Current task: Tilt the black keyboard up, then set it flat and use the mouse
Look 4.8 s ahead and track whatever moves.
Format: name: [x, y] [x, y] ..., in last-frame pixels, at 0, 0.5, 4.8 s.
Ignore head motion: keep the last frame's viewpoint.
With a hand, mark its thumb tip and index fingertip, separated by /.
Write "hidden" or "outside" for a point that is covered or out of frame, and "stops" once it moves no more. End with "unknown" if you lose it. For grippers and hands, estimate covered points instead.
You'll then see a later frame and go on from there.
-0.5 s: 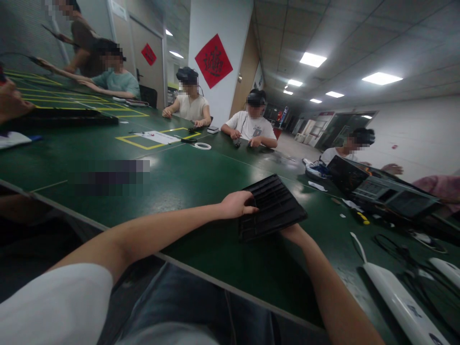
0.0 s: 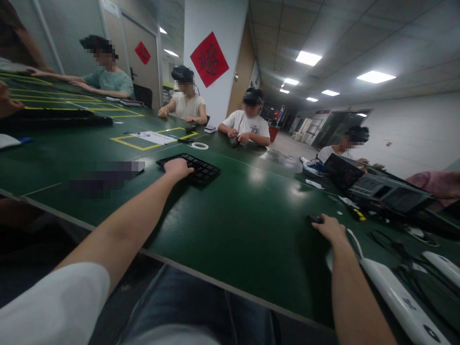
black keyboard: [191, 170] [215, 178] [266, 197]
black computer mouse: [316, 219] [289, 213] hidden
left hand: [198, 169]/[187, 171] [212, 180]/[204, 179] [250, 200]/[243, 195]
right hand: [315, 221]/[319, 218] [289, 217]/[288, 210] [272, 215]/[268, 203]

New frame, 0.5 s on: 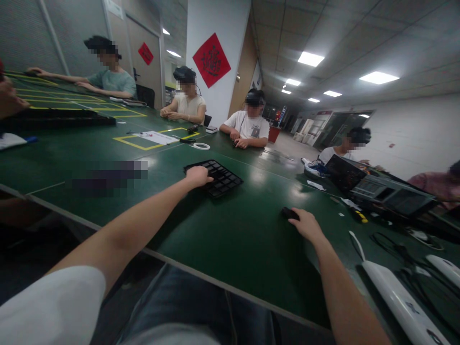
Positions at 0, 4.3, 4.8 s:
black keyboard: [216, 178] [268, 198] [191, 170]
black computer mouse: [290, 214] hidden [313, 220]
left hand: [213, 180]/[205, 179] [251, 200]/[244, 195] [195, 171]/[183, 168]
right hand: [290, 218]/[289, 210] [273, 215]/[269, 204] [311, 222]/[317, 215]

